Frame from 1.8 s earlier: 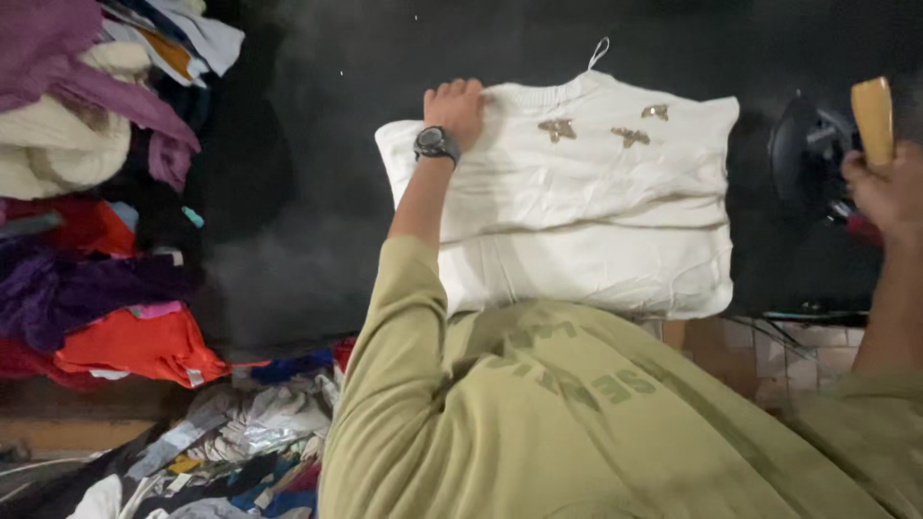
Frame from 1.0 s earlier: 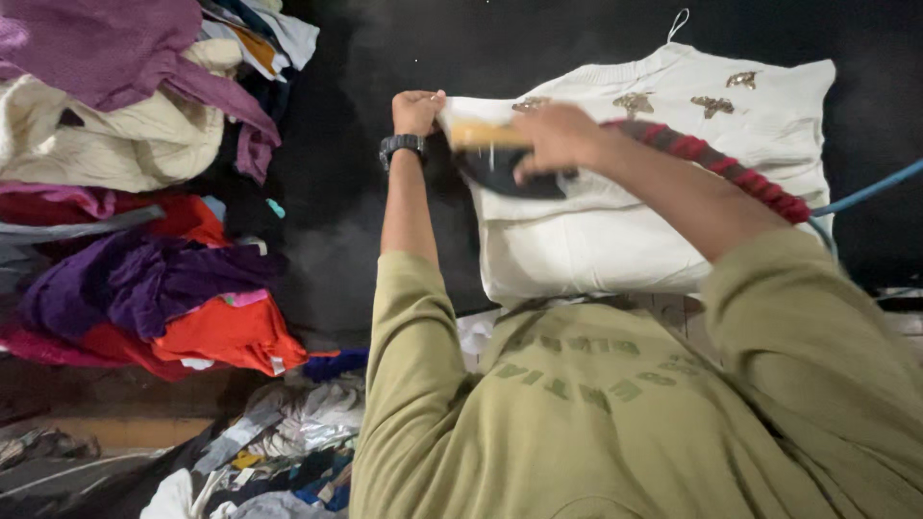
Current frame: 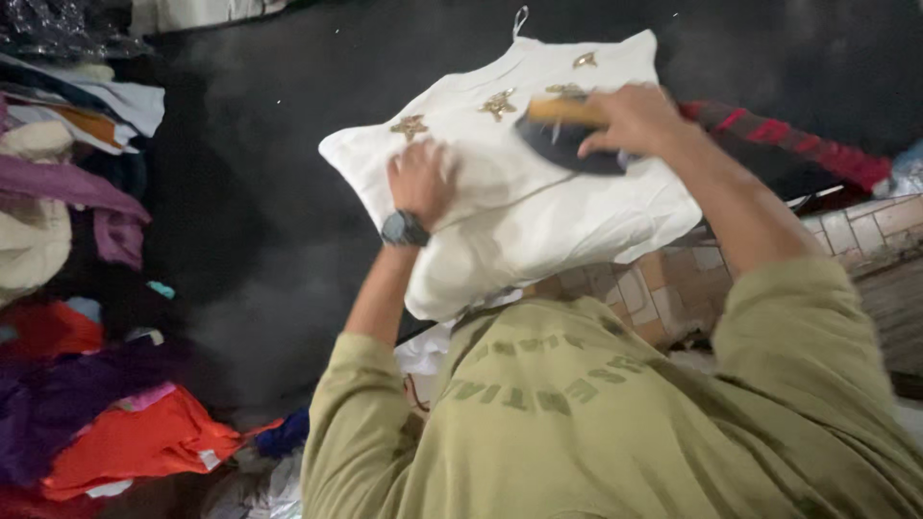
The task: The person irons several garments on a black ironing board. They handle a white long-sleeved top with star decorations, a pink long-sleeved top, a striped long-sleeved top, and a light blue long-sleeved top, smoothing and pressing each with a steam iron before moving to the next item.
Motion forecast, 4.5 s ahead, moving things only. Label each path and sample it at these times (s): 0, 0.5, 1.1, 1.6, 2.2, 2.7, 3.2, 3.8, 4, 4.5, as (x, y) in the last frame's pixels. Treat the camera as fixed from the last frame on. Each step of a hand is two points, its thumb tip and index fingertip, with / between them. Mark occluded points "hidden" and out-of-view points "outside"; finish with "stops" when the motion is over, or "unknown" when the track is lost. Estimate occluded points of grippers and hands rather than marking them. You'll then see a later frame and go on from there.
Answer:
white top with gold stars: (519, 173) (530, 157) (540, 123) (531, 125) (532, 126) (536, 121) (540, 129) (564, 106) (541, 115) (543, 115)
steam iron with wooden handle: (577, 137) (793, 51) (793, 51) (793, 51) (779, 53) (742, 45) (636, 44) (401, 99) (396, 97) (450, 234)
left hand: (447, 155)/(427, 128) (453, 307)/(454, 263) (376, 207)/(366, 221) (392, 206)/(388, 207) (402, 241)/(400, 236) (380, 131)/(360, 135) (386, 68)/(359, 60) (376, 170)/(366, 170) (424, 255)/(412, 262) (347, 254)/(336, 257)
right hand: (584, 158)/(599, 119) (733, 122)/(755, 93) (692, 87)/(704, 86) (697, 97)/(707, 105) (804, 52)/(832, 39) (758, 55)/(776, 47) (633, 20)/(653, 5) (395, 91)/(387, 58) (393, 93)/(355, 33) (458, 218)/(404, 228)

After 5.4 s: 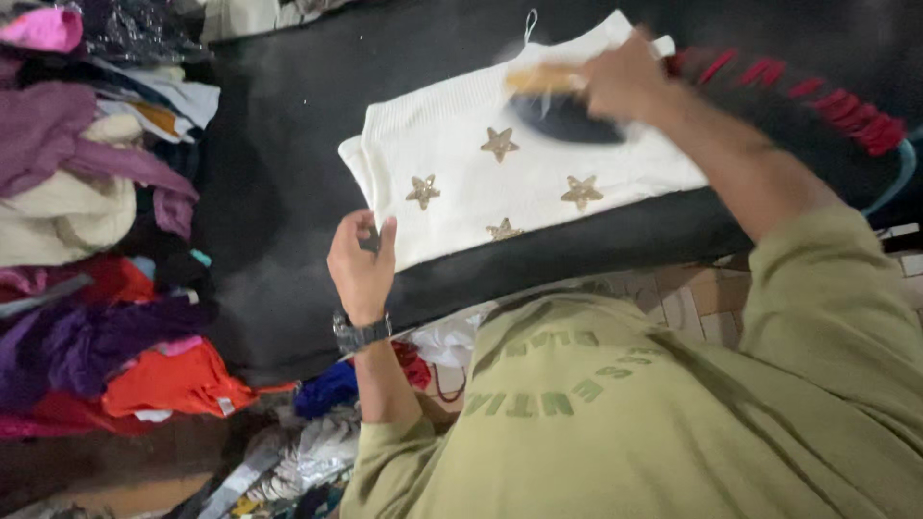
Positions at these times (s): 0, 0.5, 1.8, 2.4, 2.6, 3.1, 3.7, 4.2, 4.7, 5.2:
white top with gold stars: (519, 151) (514, 148) (512, 54) (537, 156) stops
steam iron with wooden handle: (565, 108) (645, 196) (815, 40) (815, 40) (815, 40) (815, 40) (796, 71) (668, 83) (607, 64) (648, 98)
left hand: (391, 221)/(369, 217) (387, 241)/(369, 242) (409, 182)/(409, 157) (383, 158)/(371, 162) (401, 134)/(398, 143) (401, 138)/(379, 135) (405, 133)/(397, 137) (394, 128)/(384, 135) (382, 136)/(368, 143) (402, 248)/(395, 253)
right hand: (599, 100)/(549, 71) (690, 210)/(638, 198) unknown

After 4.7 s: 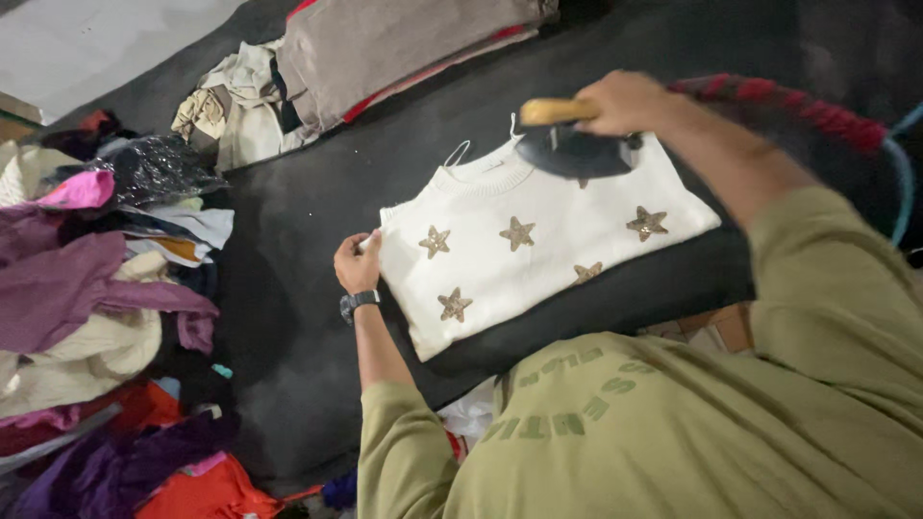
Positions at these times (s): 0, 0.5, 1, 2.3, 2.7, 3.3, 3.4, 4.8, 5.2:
white top with gold stars: (531, 231) (530, 231) (521, 223) (521, 229) (521, 229) (521, 229) (521, 229) (462, 42) outside
steam iron with wooden handle: (577, 144) (619, 165) (652, 232) (439, 335) (506, 185) (598, 221) (655, 169) (757, 90) (757, 90)
left hand: (379, 226)/(367, 234) (409, 331)/(403, 336) (406, 360)/(401, 362) (343, 371)/(323, 367) (396, 379)/(358, 376) (429, 313)/(396, 299) (422, 321)/(389, 310) (212, 23)/(223, 15) (251, 61)/(190, 60)
right hand: (576, 126)/(579, 109) (622, 150)/(619, 133) (678, 220)/(681, 204) (464, 354)/(451, 333) (492, 194)/(490, 145) (609, 234)/(618, 201) (656, 182)/(679, 136) outside outside

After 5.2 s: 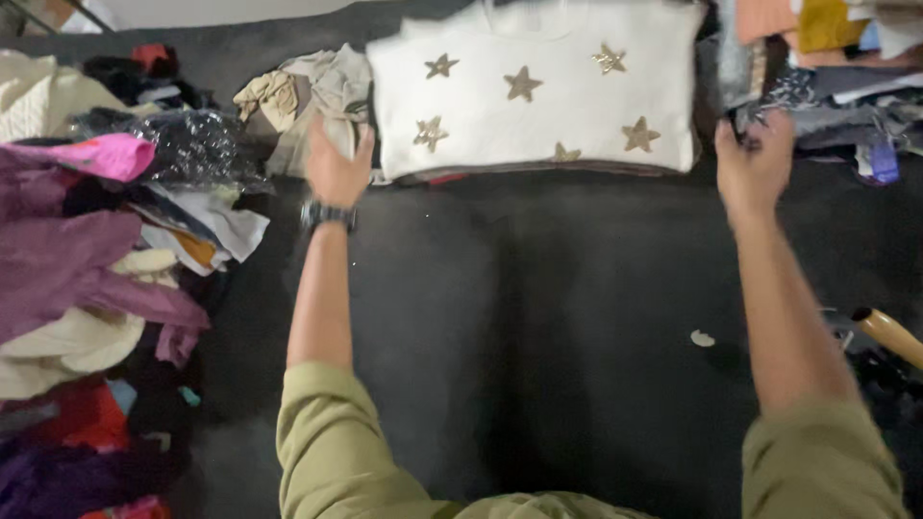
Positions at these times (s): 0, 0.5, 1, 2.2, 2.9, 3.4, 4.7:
pink long-sleeved top: (69, 271) (9, 246) (129, 254) (558, 419) (540, 455) outside (580, 421)
left hand: (371, 122)/(309, 99) (173, 291)/(160, 279) (85, 289)/(50, 263) (496, 466)/(489, 457) outside/(519, 506) outside (384, 343)/(287, 313)
right hand: (723, 126)/(772, 102) (582, 387)/(591, 376) (548, 471)/(555, 464) (641, 460)/(669, 434) (544, 512)/(577, 464) outside (862, 326)/(866, 336)

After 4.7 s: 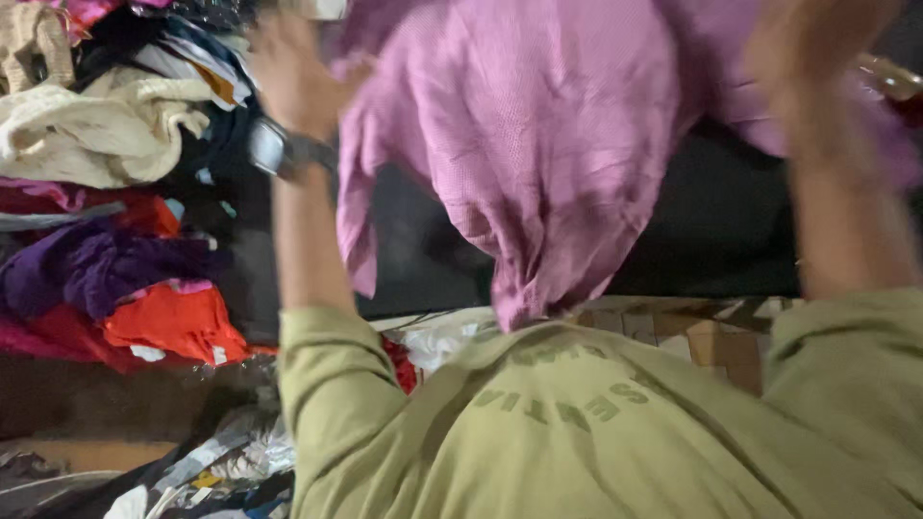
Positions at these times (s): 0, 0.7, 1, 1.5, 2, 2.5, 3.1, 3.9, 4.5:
pink long-sleeved top: (541, 123) (547, 169) (547, 186) (551, 192) (555, 184) (549, 189) (556, 186) (548, 193) (549, 180)
left hand: (370, 60)/(286, 2) (421, 242)/(407, 259) (418, 279)/(412, 280) (403, 308)/(389, 318) (409, 228)/(400, 232) (447, 112)/(435, 115) (451, 84)/(439, 98) (449, 141)/(439, 137) (552, 186)/(534, 189)
right hand: outside/(785, 8) (688, 223)/(707, 221) (698, 253)/(700, 249) (727, 273)/(745, 285) (700, 217)/(722, 212) (619, 107)/(631, 99) (603, 55)/(616, 49) (894, 128)/(885, 132) (663, 129)/(646, 112)

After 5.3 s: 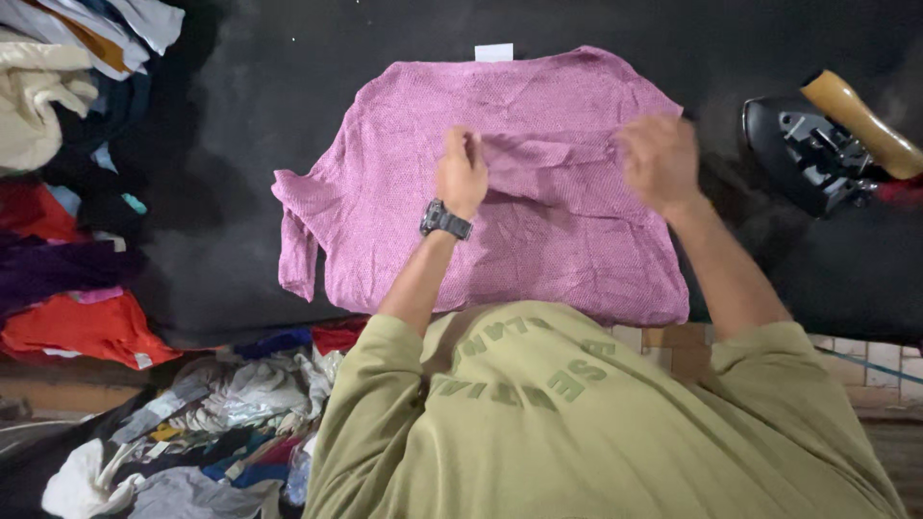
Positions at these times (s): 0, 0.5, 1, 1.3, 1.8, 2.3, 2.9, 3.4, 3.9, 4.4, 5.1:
steam iron with wooden handle: (815, 147) (815, 147) (815, 147) (815, 147) (815, 147) (815, 147) (815, 147) (815, 147) (815, 147) (791, 168) (605, 67)
pink long-sleeved top: (505, 187) (510, 186) (505, 185) (510, 184) (504, 185) (515, 186) (530, 200) (515, 209) (524, 199) (513, 196) (509, 201)
left hand: (474, 135)/(467, 131) (465, 149)/(451, 143) (461, 160)/(451, 163) (482, 195)/(471, 196) (462, 213)/(459, 211) (219, 267)/(212, 265) (383, 191)/(386, 171) (362, 162)/(366, 156) (353, 150)/(344, 150) (350, 145)/(332, 150) (400, 67)/(388, 69)
right hand: (622, 147)/(621, 133) (592, 176)/(603, 127) (547, 179)/(549, 141) (490, 160)/(478, 144) (470, 207)/(461, 142) (503, 199)/(511, 179) (521, 219)/(529, 213) (545, 230)/(548, 229) (589, 150)/(604, 137) (828, 140)/(866, 136) (624, 44)/(639, 20)

